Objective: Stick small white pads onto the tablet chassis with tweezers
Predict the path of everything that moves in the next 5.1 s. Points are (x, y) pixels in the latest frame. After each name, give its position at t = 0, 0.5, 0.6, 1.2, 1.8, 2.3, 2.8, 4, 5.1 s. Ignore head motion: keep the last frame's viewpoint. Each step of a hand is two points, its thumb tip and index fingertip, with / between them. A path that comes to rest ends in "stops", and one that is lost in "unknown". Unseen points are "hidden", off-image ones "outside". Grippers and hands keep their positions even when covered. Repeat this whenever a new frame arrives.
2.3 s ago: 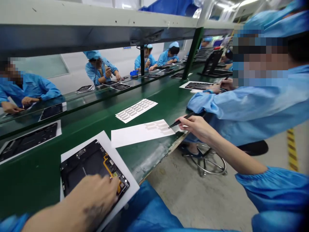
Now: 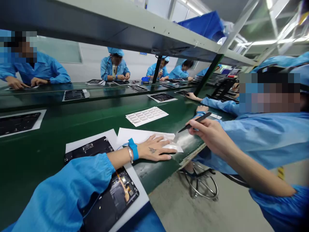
black tweezers: (194, 122) (169, 127) (161, 126) (131, 139) (138, 132) (108, 129) (111, 132) (109, 132) (108, 132)
black tablet chassis on white paper: (101, 184) (101, 184) (101, 184) (101, 184) (101, 184) (106, 196) (103, 187) stops
small white adhesive pad: (176, 137) (147, 136) (135, 137) (114, 151) (118, 141) (99, 145) (104, 148) stops
left hand: (170, 160)/(177, 152) (149, 143)/(145, 143) (132, 144)/(130, 145) (109, 153)/(111, 155) (112, 142)/(109, 139) (95, 152)/(98, 150) (88, 151)/(97, 152) stops
right hand: (189, 121)/(191, 127) (166, 124)/(162, 126) (159, 124)/(157, 124) (121, 145)/(124, 145) (125, 133)/(126, 134) (101, 130)/(108, 134) (104, 133)/(111, 138) stops

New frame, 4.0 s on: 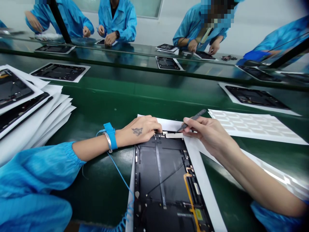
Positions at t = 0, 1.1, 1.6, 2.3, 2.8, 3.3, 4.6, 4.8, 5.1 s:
black tweezers: (192, 120) (192, 120) (191, 120) (193, 120) (190, 129) (188, 132) (206, 127) stops
left hand: (151, 128)/(160, 134) (153, 129)/(161, 134) (153, 130)/(163, 134) (153, 130)/(163, 134) (153, 130)/(162, 133) (153, 130)/(161, 134) (155, 134)/(167, 136) stops
right hand: (182, 118)/(188, 129) (182, 119)/(187, 129) (182, 118)/(188, 128) (182, 119)/(184, 126) (179, 128)/(176, 136) (177, 131)/(172, 135) (197, 125)/(192, 130) stops

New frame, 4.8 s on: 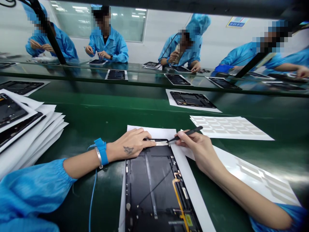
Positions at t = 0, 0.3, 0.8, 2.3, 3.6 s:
black tweezers: (185, 134) (185, 134) (187, 130) (174, 148) (180, 128)
black tablet chassis on white paper: (156, 191) (157, 191) (157, 193) (157, 196) (115, 91)
left hand: (145, 143)/(156, 144) (145, 143)/(155, 144) (148, 142)/(162, 143) (142, 145)/(147, 147) (98, 83)/(93, 79)
right hand: (177, 132)/(176, 136) (176, 132)/(176, 137) (180, 129)/(177, 133) (169, 149)/(163, 149) (176, 126)/(172, 130)

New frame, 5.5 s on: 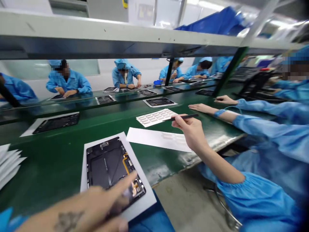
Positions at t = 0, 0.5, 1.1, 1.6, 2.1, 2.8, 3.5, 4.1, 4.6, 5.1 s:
black tweezers: (183, 117) (195, 133) (193, 133) (196, 129) (149, 123) (117, 130) (118, 130) (118, 130) (116, 135) (115, 137)
black tablet chassis on white paper: (112, 174) (114, 172) (114, 172) (114, 172) (119, 181) (120, 177) stops
small white adhesive pad: hidden (182, 142) (182, 142) (182, 136) (141, 135) (113, 142) (114, 142) (114, 142) (113, 143) (111, 144)
left hand: (125, 209)/(135, 172) (180, 153)/(185, 148) (180, 153)/(187, 150) (181, 155)/(187, 150) (106, 142)/(108, 142) (104, 146)/(109, 148) stops
right hand: (174, 116)/(171, 119) (189, 131)/(190, 139) (187, 131)/(189, 139) (195, 125)/(194, 132) (143, 123)/(143, 129) (111, 129)/(118, 136) (113, 130)/(119, 136) (112, 131)/(119, 136) (110, 136)/(114, 141) (109, 138)/(111, 143)

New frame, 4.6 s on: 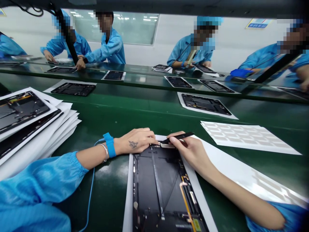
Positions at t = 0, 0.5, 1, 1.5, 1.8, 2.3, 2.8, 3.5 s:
black tweezers: (177, 137) (176, 141) (176, 141) (186, 140) (192, 135) (163, 142) (170, 142) (171, 152)
black tablet chassis on white paper: (163, 190) (163, 191) (163, 193) stops
left hand: (149, 141)/(157, 145) (149, 141)/(156, 145) (149, 142)/(156, 146) (151, 145)/(163, 147) (157, 145)/(174, 146) (150, 141)/(152, 146) (151, 143)/(154, 146) (151, 140)/(155, 145)
right hand: (170, 136)/(168, 143) (168, 140)/(165, 145) (169, 142)/(167, 147) (183, 136)/(181, 141) (186, 133)/(181, 135) (163, 144)/(163, 149) (174, 145)/(174, 149) (171, 150)/(160, 147)

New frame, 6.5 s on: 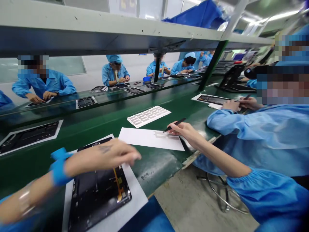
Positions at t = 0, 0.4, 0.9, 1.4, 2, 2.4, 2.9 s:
black tweezers: (174, 125) (169, 126) (168, 125) (168, 117) (118, 128) (105, 135) (106, 135)
black tablet chassis on white paper: (98, 187) (98, 187) (98, 187) (98, 187) (108, 184) stops
small white adhesive pad: (160, 134) (160, 134) (159, 134) (154, 124) (102, 143) (95, 149) (96, 150)
right hand: (169, 124)/(168, 128) (164, 125)/(166, 130) (162, 124)/(165, 130) (162, 116)/(164, 123) (111, 126)/(117, 132) (98, 135)/(106, 140) (99, 136)/(107, 141)

